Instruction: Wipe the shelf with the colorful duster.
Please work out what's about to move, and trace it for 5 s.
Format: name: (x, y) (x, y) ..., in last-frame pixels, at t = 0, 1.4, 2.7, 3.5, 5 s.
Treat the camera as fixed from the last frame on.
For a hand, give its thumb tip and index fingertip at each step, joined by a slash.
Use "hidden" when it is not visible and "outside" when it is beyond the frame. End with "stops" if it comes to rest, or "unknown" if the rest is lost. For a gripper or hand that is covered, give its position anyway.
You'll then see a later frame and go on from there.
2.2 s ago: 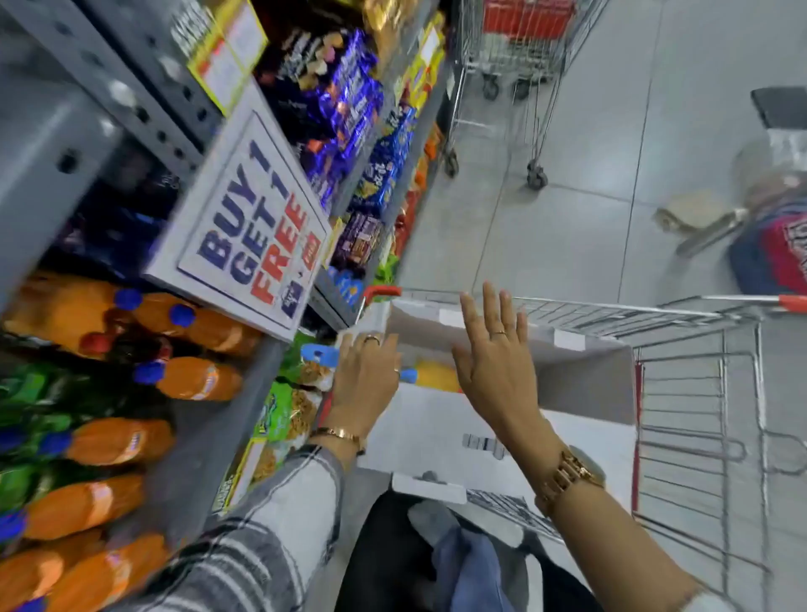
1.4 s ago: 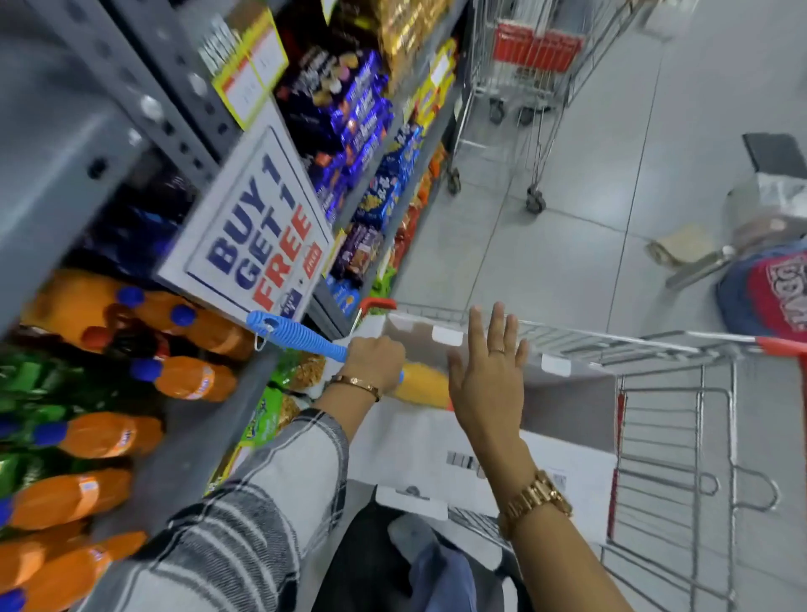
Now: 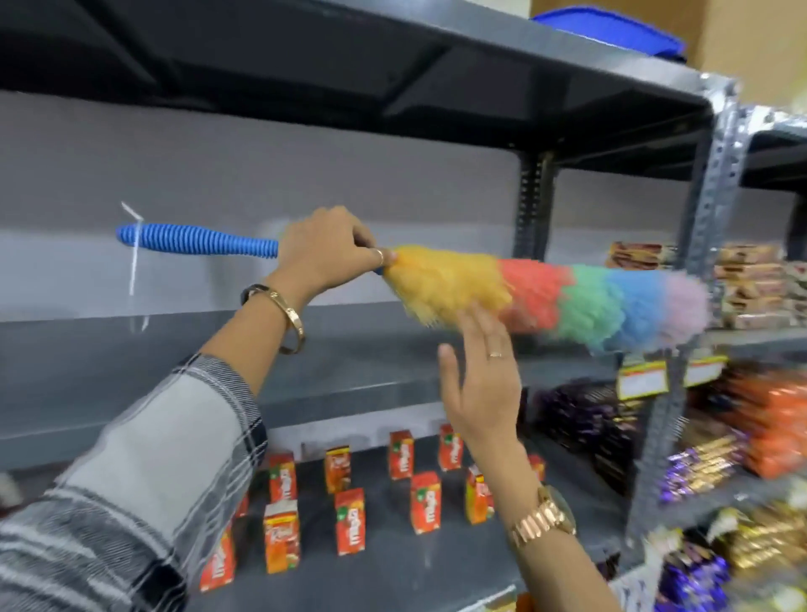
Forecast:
rainbow duster with blue handle: (460, 288) (339, 308) (36, 341) outside outside
left hand: (393, 249)/(371, 266) (298, 300)/(284, 310) outside outside outside
right hand: (447, 338)/(462, 312) (372, 393)/(382, 357) (186, 458)/(204, 402) (26, 433)/(71, 375) (10, 438)/(81, 368)

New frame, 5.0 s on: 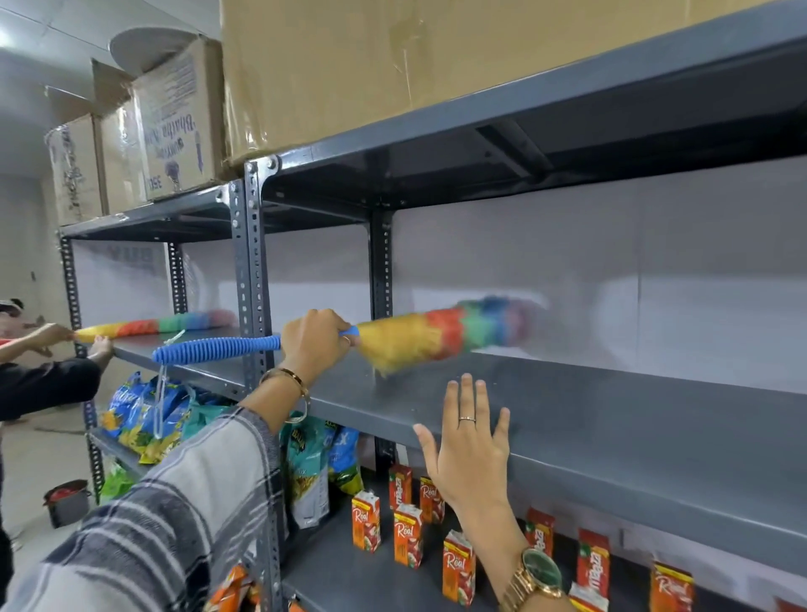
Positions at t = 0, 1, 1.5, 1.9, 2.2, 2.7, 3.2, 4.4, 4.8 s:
rainbow duster with blue handle: (393, 341) (333, 364) (344, 347) (391, 370) (342, 343) (394, 397) (362, 359) (375, 374) (387, 383)
left hand: (352, 333)/(343, 328) (296, 345)/(299, 347) (302, 348)/(300, 350) (353, 360)/(341, 364) (303, 348)/(297, 347) (365, 393)/(353, 385) (322, 362)/(311, 362) (331, 363)/(336, 358) (318, 369)/(326, 359)
right hand: (422, 430)/(460, 395) (421, 429)/(460, 391) (422, 432)/(459, 390) (423, 427)/(463, 387) (427, 424)/(464, 388) (441, 420)/(464, 383) (441, 425)/(464, 382) (457, 444)/(477, 406) (459, 432)/(478, 398)

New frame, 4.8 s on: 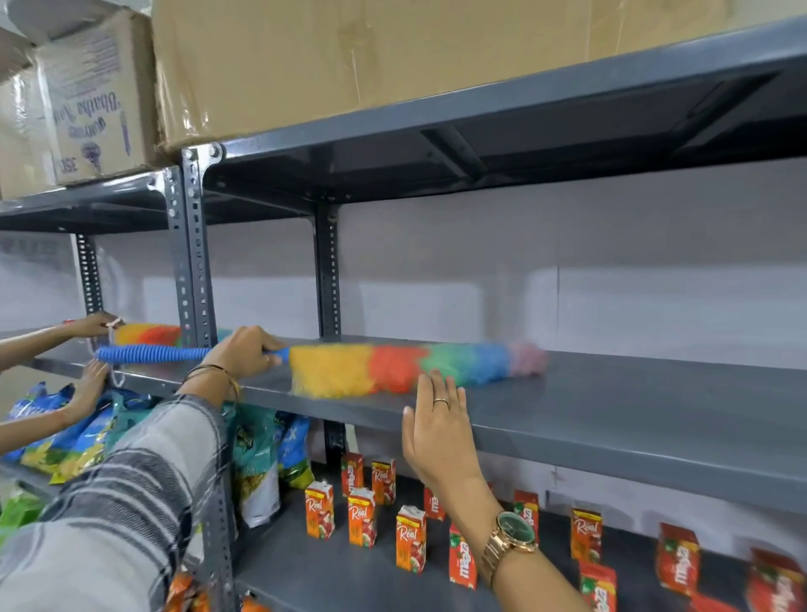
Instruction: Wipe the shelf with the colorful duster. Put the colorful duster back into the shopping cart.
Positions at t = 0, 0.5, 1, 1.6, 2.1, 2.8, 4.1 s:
rainbow duster with blue handle: (340, 370) (418, 361) (537, 376) (649, 365) (770, 362) outside hidden
left hand: (271, 359)/(277, 349) (354, 355)/(355, 353) (458, 346)/(465, 342) (591, 345)/(591, 344) (699, 353)/(692, 350) outside outside
right hand: (410, 407)/(426, 375) (412, 415)/(428, 381) (470, 439)/(487, 410) (649, 474)/(663, 433) (682, 472)/(684, 424) outside unknown

